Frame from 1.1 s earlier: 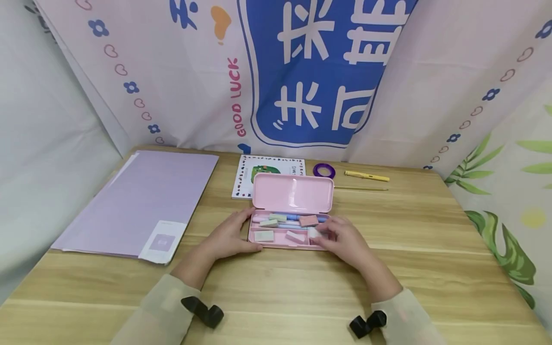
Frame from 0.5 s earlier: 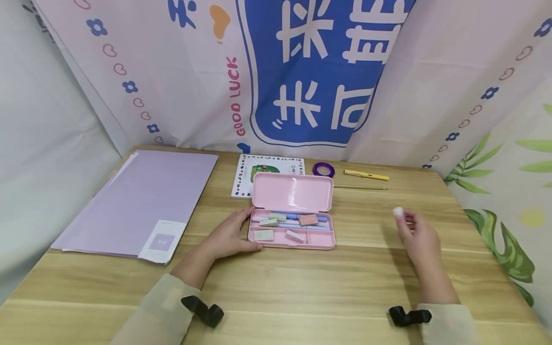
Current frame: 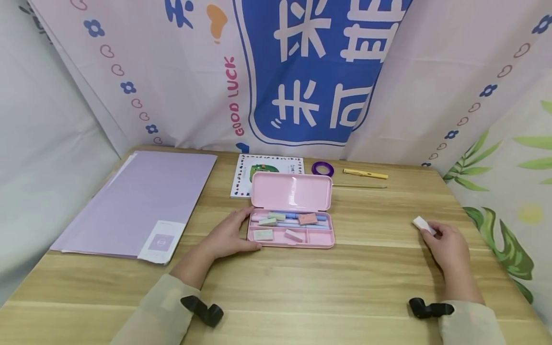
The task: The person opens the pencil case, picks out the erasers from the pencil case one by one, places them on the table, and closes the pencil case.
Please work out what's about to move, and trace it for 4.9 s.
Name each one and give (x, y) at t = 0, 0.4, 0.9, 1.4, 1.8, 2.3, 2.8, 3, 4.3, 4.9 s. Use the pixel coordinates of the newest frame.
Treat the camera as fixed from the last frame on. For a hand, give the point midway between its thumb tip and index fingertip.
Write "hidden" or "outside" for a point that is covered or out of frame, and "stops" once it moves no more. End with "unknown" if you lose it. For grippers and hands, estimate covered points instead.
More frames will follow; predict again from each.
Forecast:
salmon pink eraser: (307, 219) (307, 219) (307, 219) (306, 220) (322, 212) (403, 224) hidden hidden (405, 230) (405, 230)
light pink eraser: (294, 236) (294, 236) (294, 236) (294, 236) (294, 236) (294, 236) (294, 236) (294, 236) (326, 221) (391, 227)
right hand: (417, 227) (406, 219) (312, 219) (301, 220) (317, 211) (394, 220) unknown

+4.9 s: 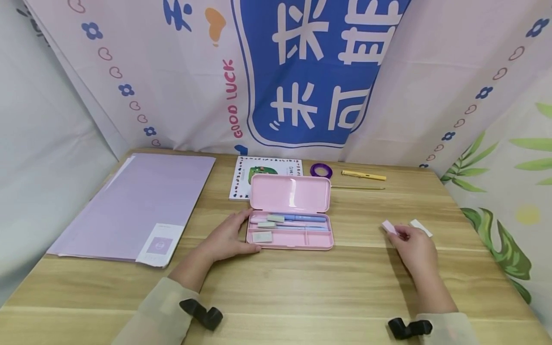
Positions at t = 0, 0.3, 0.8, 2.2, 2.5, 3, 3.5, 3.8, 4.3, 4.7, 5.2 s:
pale green eraser: (275, 218) (275, 218) (275, 218) (275, 216) (295, 212) (357, 221) (378, 235) stops
right hand: (383, 231) (382, 232) (337, 222) (275, 218) (293, 214) (354, 224) (375, 239) (372, 235) (314, 227) (276, 225) (264, 224)

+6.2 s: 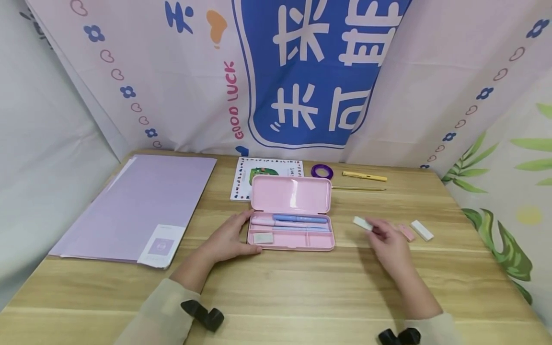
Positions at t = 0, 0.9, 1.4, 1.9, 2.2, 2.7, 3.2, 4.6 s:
greenish white eraser: (362, 223) (428, 251) stops
wide grey-white eraser: (263, 239) (263, 239) (263, 239) (263, 239) (263, 239) (263, 240) (261, 240) (393, 241)
right hand: (358, 226) (422, 250) (380, 233) (292, 232) (266, 237) (260, 240) (257, 241) (384, 243)

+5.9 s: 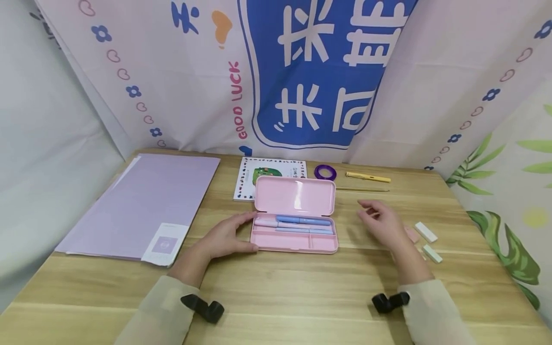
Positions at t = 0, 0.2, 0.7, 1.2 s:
right hand: (351, 206) (337, 193) (321, 183) unknown

